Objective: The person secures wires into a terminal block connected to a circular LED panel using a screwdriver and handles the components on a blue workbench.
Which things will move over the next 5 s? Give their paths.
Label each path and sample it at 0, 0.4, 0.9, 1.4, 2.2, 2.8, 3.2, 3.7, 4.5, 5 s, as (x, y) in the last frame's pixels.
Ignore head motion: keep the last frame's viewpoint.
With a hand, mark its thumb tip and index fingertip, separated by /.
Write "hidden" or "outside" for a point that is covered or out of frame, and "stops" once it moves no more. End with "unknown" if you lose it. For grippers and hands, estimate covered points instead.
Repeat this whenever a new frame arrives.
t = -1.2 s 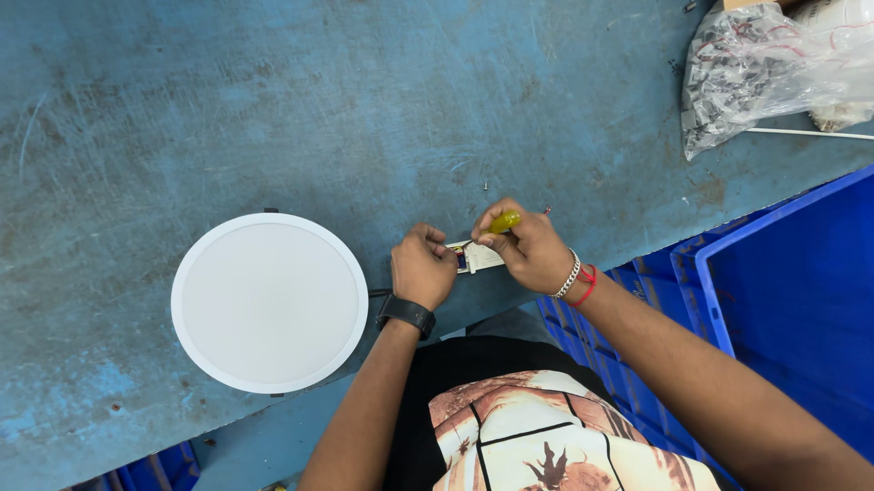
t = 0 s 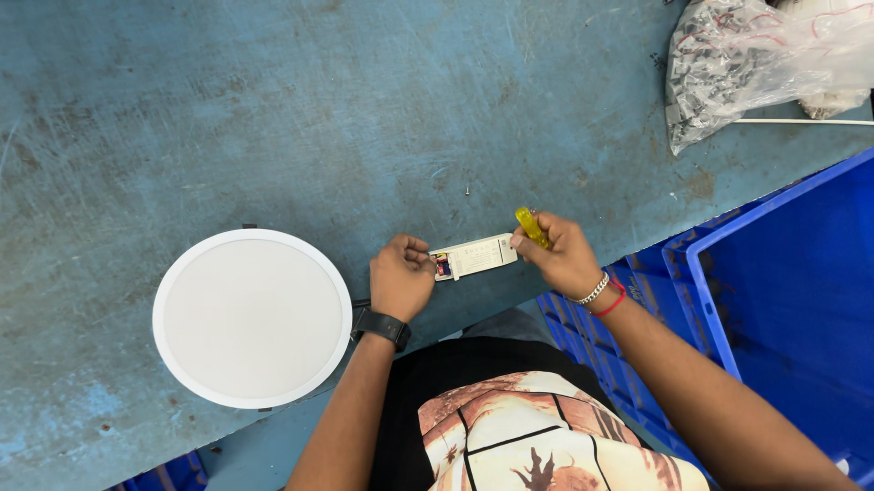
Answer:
yellow-handled screwdriver: (533, 229) (549, 242) (538, 242) (510, 251) (499, 245) (498, 243) (494, 244) (492, 247) (551, 230) (569, 186)
white rectangular LED driver: (475, 255) (474, 253) (470, 252) (457, 253) (453, 257) (453, 258) (457, 258) (458, 259) (480, 256) (477, 248)
left hand: (427, 259)/(425, 248) (445, 257)/(432, 246) (441, 257)/(430, 253) (424, 258)/(420, 260) (421, 264)/(415, 250) (401, 264)/(415, 251) (420, 272)/(416, 264) (424, 272)/(416, 265) (427, 299)/(412, 279) (316, 362)/(311, 356)
right hand: (515, 240)/(518, 240) (524, 254)/(528, 247) (510, 261)/(514, 236) (482, 272)/(483, 246) (477, 272)/(470, 234) (478, 271)/(469, 234) (478, 275)/(476, 240) (477, 277)/(477, 241) (527, 247)/(527, 228) (571, 197)/(575, 176)

